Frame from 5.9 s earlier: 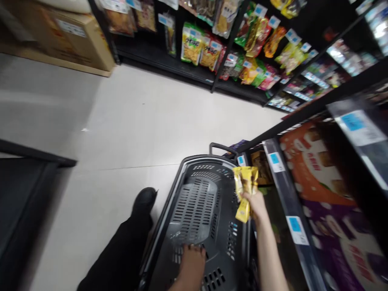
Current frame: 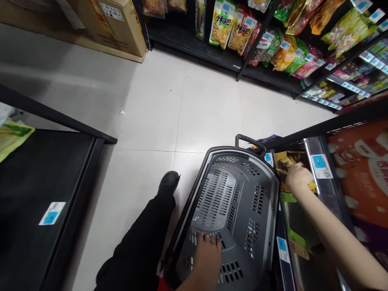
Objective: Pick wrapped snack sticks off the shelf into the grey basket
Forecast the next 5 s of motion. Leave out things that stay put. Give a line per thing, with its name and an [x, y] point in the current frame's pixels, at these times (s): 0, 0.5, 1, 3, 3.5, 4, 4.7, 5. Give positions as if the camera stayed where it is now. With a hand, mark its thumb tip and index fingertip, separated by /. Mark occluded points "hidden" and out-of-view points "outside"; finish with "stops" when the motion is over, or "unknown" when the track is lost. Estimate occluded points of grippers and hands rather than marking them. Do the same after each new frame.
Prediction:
bunch of yellow snack sticks: [295, 171] outside outside outside outside stops
left hand: [216, 255]/[219, 240] [214, 254]/[219, 240] [212, 247]/[218, 236] unknown
right hand: [296, 168]/[302, 167] outside unknown

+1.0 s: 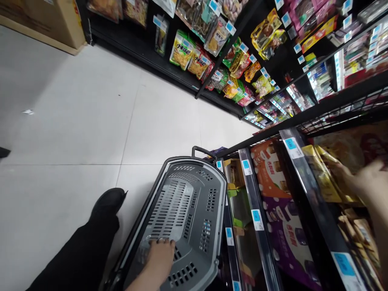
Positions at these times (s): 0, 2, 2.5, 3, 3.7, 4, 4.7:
bunch of yellow snack sticks: [341, 172] [325, 168] [317, 164] stops
right hand: [333, 166]/[365, 164] [362, 179]/[365, 184] outside unknown

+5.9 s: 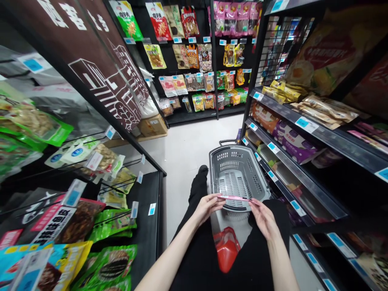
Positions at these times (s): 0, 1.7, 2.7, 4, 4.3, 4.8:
pink wrapped snack stick: hidden [387, 134] [243, 201] [238, 190] [235, 184] [235, 184]
left hand: [219, 197]/[222, 196] [225, 193]/[226, 194] [233, 209]/[233, 205] [222, 186]/[220, 193] [222, 186]/[219, 193] [226, 190]/[223, 196]
right hand: [258, 206]/[253, 202] outside [246, 203]/[247, 201] [253, 191]/[251, 196] [256, 175]/[258, 181] outside

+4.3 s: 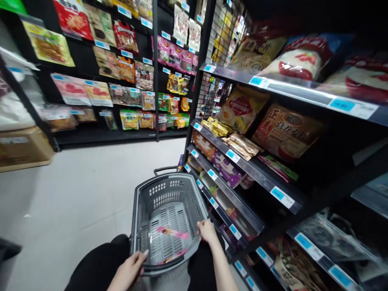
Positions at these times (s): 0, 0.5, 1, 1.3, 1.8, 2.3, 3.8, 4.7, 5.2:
pink wrapped snack stick: hidden [272, 166] [240, 182] [170, 281] [171, 273] outside [164, 245] stops
pink wrapped snack stick: hidden hidden [273, 175] [273, 175] [273, 175] [273, 175] [273, 175] [268, 166] [158, 284]
left hand: [149, 250]/[141, 266] [153, 257]/[149, 268] [154, 256]/[154, 260] [151, 283]/[161, 256] [159, 277]/[158, 270] outside [142, 255]/[138, 263] [156, 259]/[154, 264] [153, 277]/[162, 267]
right hand: [196, 217]/[199, 225] [277, 171]/[277, 168] [250, 187]/[248, 189] [182, 276]/[178, 277] [189, 264]/[188, 262] [184, 267]/[183, 268] [197, 224]/[200, 234] [283, 174]/[281, 174] [183, 261]/[185, 259]

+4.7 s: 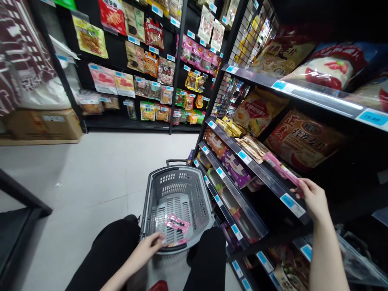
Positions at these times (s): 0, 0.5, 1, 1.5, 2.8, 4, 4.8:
pink wrapped snack stick: [283, 170] [173, 258] [165, 283] [180, 254] [176, 230] stops
green wrapped snack stick: hidden hidden hidden hidden [292, 175] [183, 233] [181, 255]
left hand: [167, 239]/[164, 244] [166, 253]/[172, 247] [176, 283]/[175, 282] [163, 255]/[168, 247] [159, 235]/[154, 244] [155, 235]/[174, 241] [167, 262]/[168, 249]
right hand: [297, 179]/[294, 180] [191, 246]/[192, 245] [180, 269]/[181, 264] [203, 247]/[198, 242] unknown

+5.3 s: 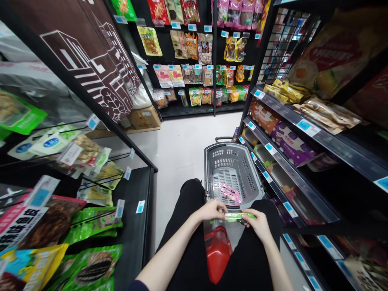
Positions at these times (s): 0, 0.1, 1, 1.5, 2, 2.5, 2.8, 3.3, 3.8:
green wrapped snack stick: [238, 217] [236, 219] [239, 198] [235, 200] [233, 189] stops
green wrapped snack stick: hidden hidden hidden hidden outside outside [373, 131] [234, 202] [237, 207]
left hand: [227, 220]/[227, 215] [231, 224]/[231, 220] [222, 196]/[225, 195] [218, 189]/[213, 197] [217, 191]/[214, 196] [219, 195]/[217, 199] [223, 192]/[221, 194] [225, 205]/[226, 190] [226, 204]/[228, 203]
right hand: [242, 216]/[241, 212] [240, 217]/[240, 213] [263, 208]/[258, 205] [256, 202]/[256, 212] [289, 167]/[286, 173] outside outside [253, 200]/[249, 205] [249, 206]/[249, 204]

